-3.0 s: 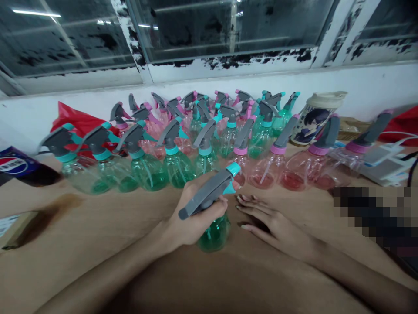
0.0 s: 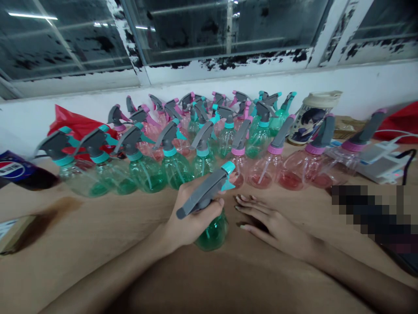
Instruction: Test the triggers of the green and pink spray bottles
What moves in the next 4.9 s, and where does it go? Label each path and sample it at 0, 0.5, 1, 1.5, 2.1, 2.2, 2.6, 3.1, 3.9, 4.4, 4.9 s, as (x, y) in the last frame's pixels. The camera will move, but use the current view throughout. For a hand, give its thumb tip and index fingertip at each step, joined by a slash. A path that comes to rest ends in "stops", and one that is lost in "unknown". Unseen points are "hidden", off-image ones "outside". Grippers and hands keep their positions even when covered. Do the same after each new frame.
green spray bottle with grey trigger head: (209, 219) (210, 219) (210, 218) (210, 218) (99, 244) (73, 245) (21, 198) (47, 188) (48, 190) (43, 182) (43, 182)
green spray bottle with grey trigger head: (76, 173) (76, 173) (76, 173) (76, 173) (76, 173) (76, 173) (76, 173) (76, 173) (76, 186) (42, 221) (82, 277)

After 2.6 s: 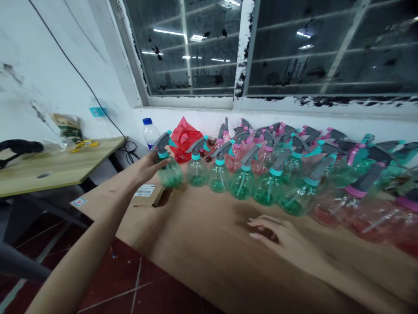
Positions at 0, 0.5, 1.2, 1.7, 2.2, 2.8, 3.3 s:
green spray bottle with grey trigger head: (168, 167) (176, 164) (175, 166) (175, 159) stops
green spray bottle with grey trigger head: (197, 167) (197, 167) (195, 169) (186, 186) (228, 234) (328, 236) (339, 229)
left hand: (172, 160)/(171, 152) (180, 160)/(182, 153) (178, 166)/(175, 149) (165, 189)/(158, 172) unknown
right hand: (256, 234)/(249, 227) (199, 184)/(202, 170) (189, 174)/(202, 161) (183, 196)/(195, 177) (227, 254)/(237, 219) (339, 266)/(326, 229) (345, 264)/(327, 236)

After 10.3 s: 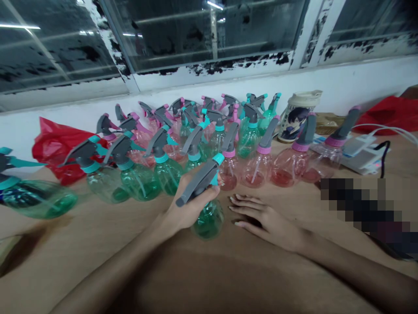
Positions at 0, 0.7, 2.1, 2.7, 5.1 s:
green spray bottle with grey trigger head: (207, 209) (207, 209) hidden (207, 208) (73, 197)

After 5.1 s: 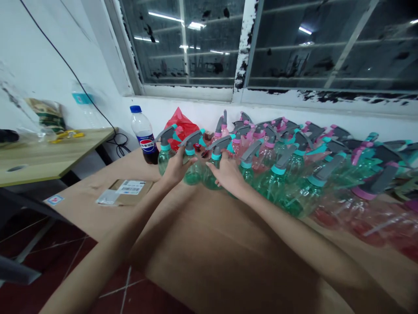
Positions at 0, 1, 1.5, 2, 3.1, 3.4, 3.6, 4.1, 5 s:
green spray bottle with grey trigger head: hidden (250, 233) outside outside outside (413, 259) outside outside outside
left hand: (197, 159)/(191, 149) (223, 228)/(229, 187) (409, 277)/(393, 223) (414, 255)/(400, 235) (390, 229)/(385, 223) (383, 231)/(381, 223) (382, 233)/(383, 230) (386, 236)/(392, 237) (380, 228)/(386, 219)

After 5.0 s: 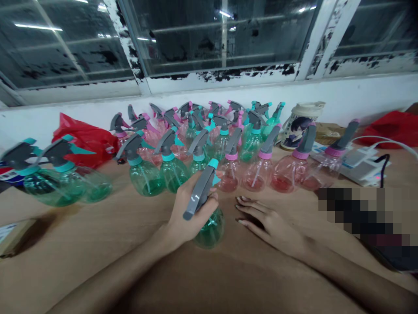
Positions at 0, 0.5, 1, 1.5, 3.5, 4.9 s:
left hand: (215, 196)/(217, 187) (218, 197)/(216, 194) (218, 195)/(215, 196) (216, 195)/(217, 197) (216, 196)/(215, 197) (218, 195)/(214, 199)

